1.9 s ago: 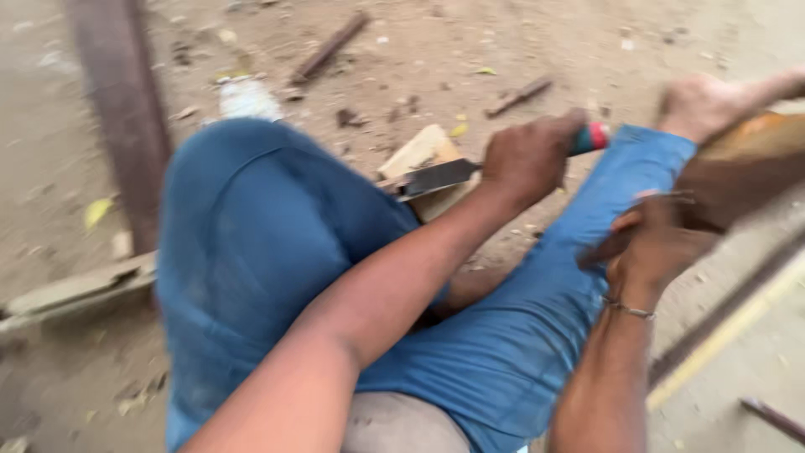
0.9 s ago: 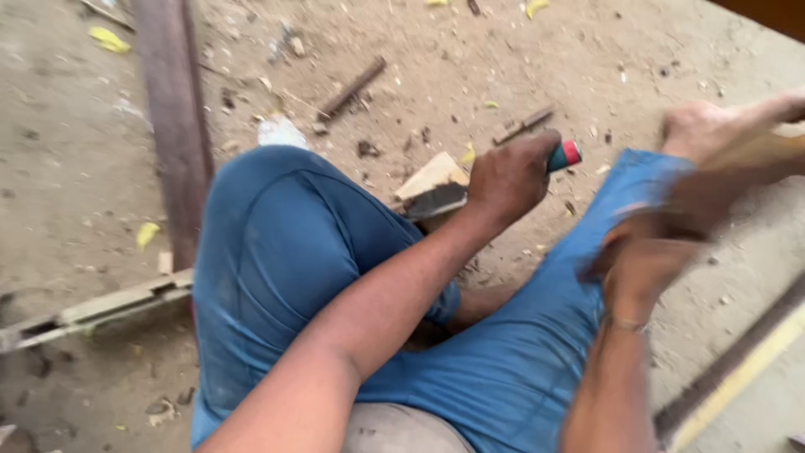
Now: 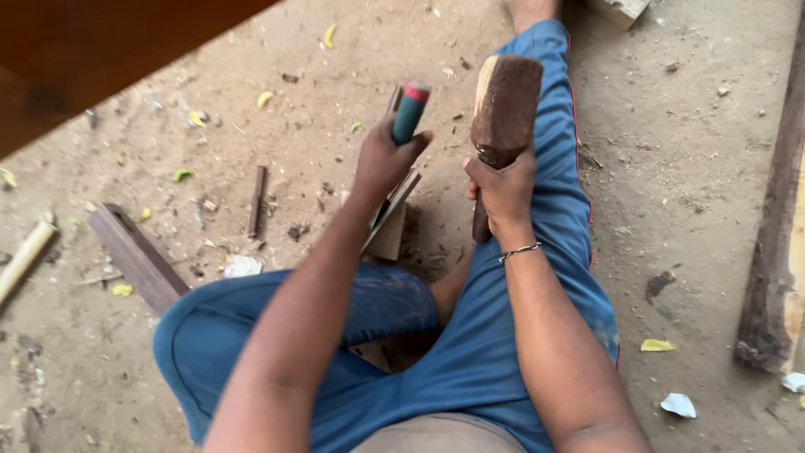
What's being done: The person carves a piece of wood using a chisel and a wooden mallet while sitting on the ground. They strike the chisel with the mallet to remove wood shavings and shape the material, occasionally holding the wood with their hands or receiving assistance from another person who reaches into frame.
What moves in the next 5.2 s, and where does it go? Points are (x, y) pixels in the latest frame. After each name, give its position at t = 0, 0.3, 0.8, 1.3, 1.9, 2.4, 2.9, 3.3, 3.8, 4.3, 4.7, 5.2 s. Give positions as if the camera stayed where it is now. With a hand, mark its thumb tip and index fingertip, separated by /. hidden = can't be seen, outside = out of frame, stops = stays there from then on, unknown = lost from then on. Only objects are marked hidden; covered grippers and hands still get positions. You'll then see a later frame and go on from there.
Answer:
chisel with green and red handle: (396, 154) (399, 153) (375, 153) (324, 180) (373, 154) (416, 144) (306, 174) (318, 183) (333, 188) (291, 151) (430, 150) (423, 144)
wooden mallet: (503, 132) (507, 136) (504, 138) (495, 144) (525, 135) (501, 124) (534, 150) (614, 106) (534, 87) (510, 163) (525, 169) (523, 164)
left hand: (429, 133)/(409, 129) (426, 133)/(418, 121) (408, 148)/(391, 147) (358, 165)/(340, 175) (409, 136)/(398, 129) (445, 136)/(432, 111) (344, 151)/(322, 165) (349, 169)/(333, 180) (362, 177)/(346, 183) (316, 123)/(315, 135) (476, 154)/(464, 124) (460, 139)/(445, 126)
right hand: (469, 163)/(500, 136) (470, 166)/(502, 138) (464, 170)/(501, 142) (456, 172)/(492, 139) (478, 164)/(509, 147) (537, 133)/(560, 120) (480, 166)/(504, 154) (551, 91)/(566, 91) (418, 151)/(423, 108) (466, 194)/(479, 195) (476, 203)/(489, 206) (473, 199)/(486, 204)

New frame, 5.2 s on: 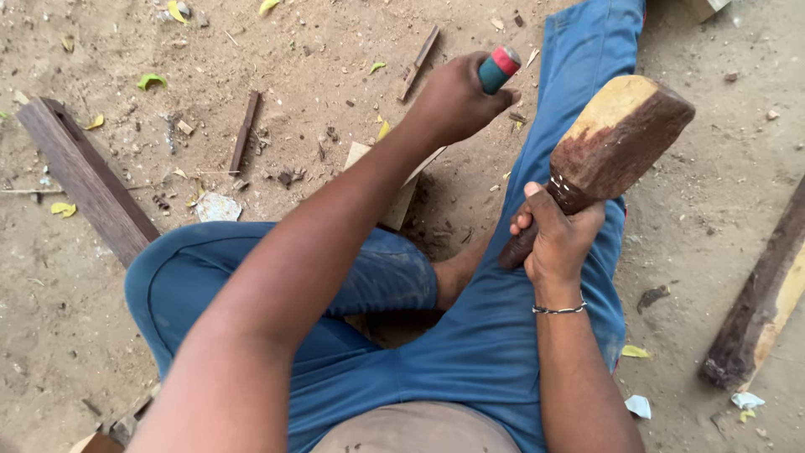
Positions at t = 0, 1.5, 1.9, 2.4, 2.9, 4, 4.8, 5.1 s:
chisel with green and red handle: (465, 103) (375, 162) (346, 155) (349, 173) (280, 133) (430, 112) (358, 141) (344, 143)
wooden mallet: (604, 157) (567, 134) (766, 151) (444, 139) (525, 162) (616, 147) (604, 159) (604, 157)
left hand: (515, 105)/(496, 85) (431, 165)/(404, 170) (397, 150)/(368, 163) (395, 175)/(383, 159) (299, 98)/(298, 118) (479, 141)/(467, 105) (406, 122)/(381, 136) (391, 118)/(369, 139)
right hand: (531, 188)/(543, 196) (518, 175)/(553, 144) (594, 144)/(630, 123) (483, 175)/(494, 101) (469, 197)/(490, 176) (542, 181)/(566, 182) (533, 183)/(568, 172) (534, 184)/(576, 165)

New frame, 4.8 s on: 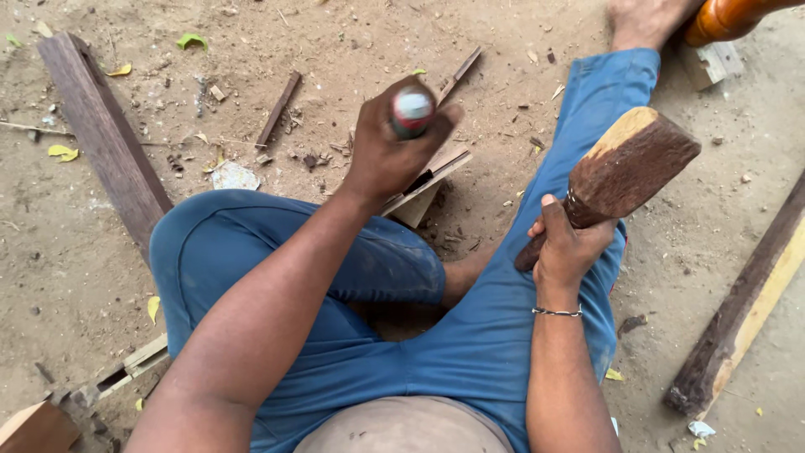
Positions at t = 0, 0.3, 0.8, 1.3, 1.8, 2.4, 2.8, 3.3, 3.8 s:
chisel with green and red handle: (407, 123) (396, 122) (411, 154) (420, 135) (429, 114) (391, 116) (429, 131) (452, 157) (422, 137)
wooden mallet: (614, 180) (613, 178) (766, 223) (465, 160) (526, 163) (517, 164) (519, 161) (520, 160) (530, 167)
left hand: (457, 113)/(428, 122) (446, 106)/(418, 123) (450, 150)/(425, 153) (428, 154)/(414, 128) (462, 107)/(433, 116) (433, 109)/(421, 114) (465, 117)/(447, 109) (504, 140)/(480, 138) (479, 129)/(455, 123)
right hand: (548, 192)/(579, 187) (548, 194)/(586, 183) (692, 186)/(695, 204) (507, 190)/(538, 122) (487, 201)/(509, 186) (482, 193)/(502, 182) (482, 190)/(501, 179) (483, 189)/(501, 180) (485, 193)/(487, 182)

